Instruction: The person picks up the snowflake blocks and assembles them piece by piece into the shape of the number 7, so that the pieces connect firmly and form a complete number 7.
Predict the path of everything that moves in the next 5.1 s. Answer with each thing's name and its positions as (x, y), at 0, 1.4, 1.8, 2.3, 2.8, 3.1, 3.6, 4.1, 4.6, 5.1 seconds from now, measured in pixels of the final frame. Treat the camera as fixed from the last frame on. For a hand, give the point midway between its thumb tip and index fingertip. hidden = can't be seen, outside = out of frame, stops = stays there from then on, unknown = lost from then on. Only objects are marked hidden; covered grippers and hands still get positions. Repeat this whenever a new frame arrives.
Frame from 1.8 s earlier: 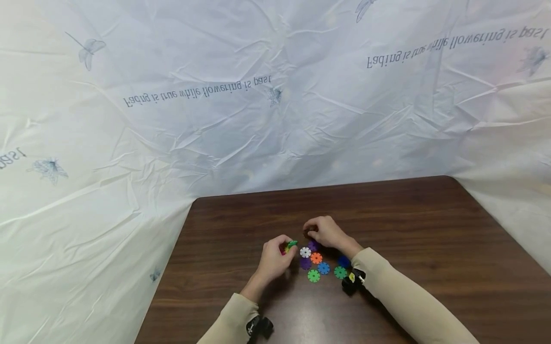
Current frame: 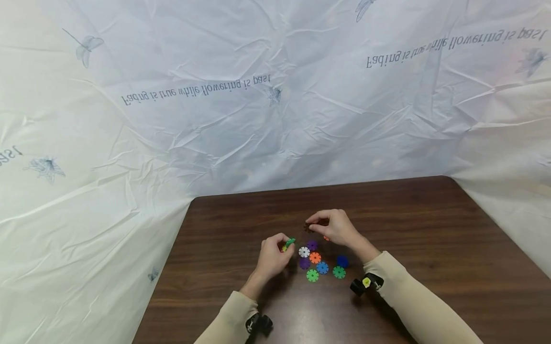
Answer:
right hand: (310, 227) (307, 231) (307, 232) (308, 235) (308, 234) (311, 230) (322, 227) (327, 232) (329, 238) (328, 238)

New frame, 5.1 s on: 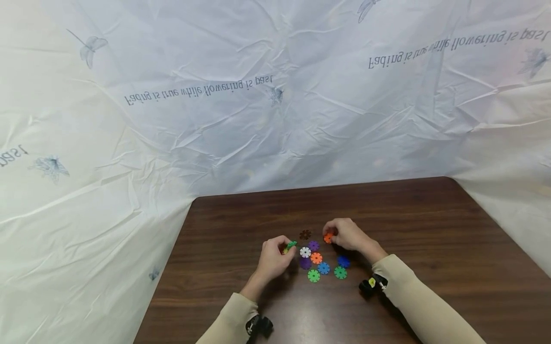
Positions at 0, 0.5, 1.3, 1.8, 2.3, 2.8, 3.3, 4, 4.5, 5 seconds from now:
orange snowflake block: (328, 238) (326, 230) (320, 222) (314, 227) stops
right hand: (330, 239) (327, 232) (322, 222) (318, 225) (315, 228) (314, 227) (315, 228) (317, 227) (315, 229) (318, 222)

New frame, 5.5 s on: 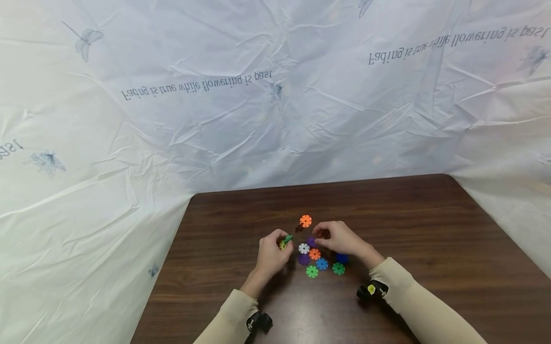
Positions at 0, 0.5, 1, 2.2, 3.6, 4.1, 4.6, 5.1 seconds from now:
green, yellow and pink snowflake block chain: (285, 242) (283, 242) (283, 245) hidden (281, 271) stops
brown snowflake block: (299, 228) (294, 229) (291, 231) (288, 240) hidden hidden hidden hidden
orange snowflake block: (306, 221) (302, 222) (297, 222) (295, 232) (295, 234) stops
orange snowflake block: (314, 254) (314, 254) (314, 255) (315, 252) (306, 225) (303, 225) stops
right hand: (316, 241) (313, 253) (313, 256) (315, 253) (308, 224) (307, 224) stops

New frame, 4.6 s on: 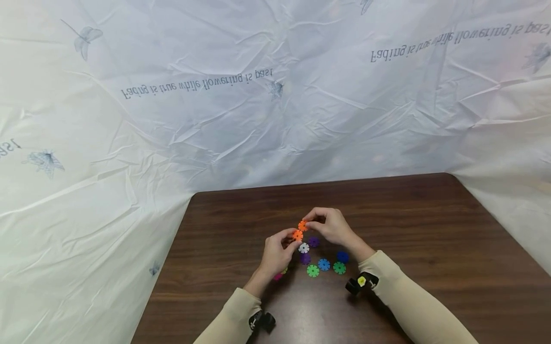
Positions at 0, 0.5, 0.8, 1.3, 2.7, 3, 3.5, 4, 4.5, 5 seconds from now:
right hand: (307, 225) (305, 226) (304, 227) (307, 230) (307, 228) (310, 228) (312, 238) (310, 243) stops

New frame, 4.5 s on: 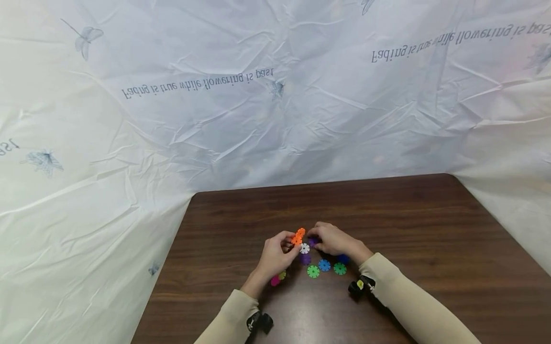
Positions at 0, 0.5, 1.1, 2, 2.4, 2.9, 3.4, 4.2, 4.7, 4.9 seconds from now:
purple snowflake block: (313, 244) (313, 243) (312, 233) (309, 225) (307, 224) (305, 226) (304, 227) (305, 228) (302, 227) (300, 226)
right hand: (312, 244) (314, 245) (313, 233) (312, 223) (311, 222) (308, 225) (307, 225) (308, 227) (309, 228) (309, 237)

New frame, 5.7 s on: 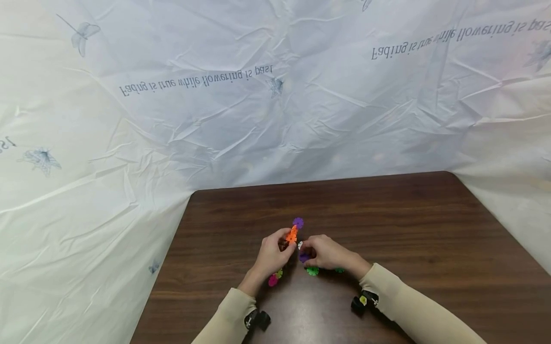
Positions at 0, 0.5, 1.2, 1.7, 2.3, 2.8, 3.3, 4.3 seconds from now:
purple snowflake block: (298, 223) (298, 224) (299, 224) (298, 223) (298, 224) (302, 228) (303, 229) (306, 232)
dark purple snowflake block: (305, 257) (306, 258) (310, 251) (310, 232) (310, 223) (309, 220) (307, 222) (309, 225)
right hand: (304, 263) (304, 264) (308, 253) (310, 232) (312, 221) stops

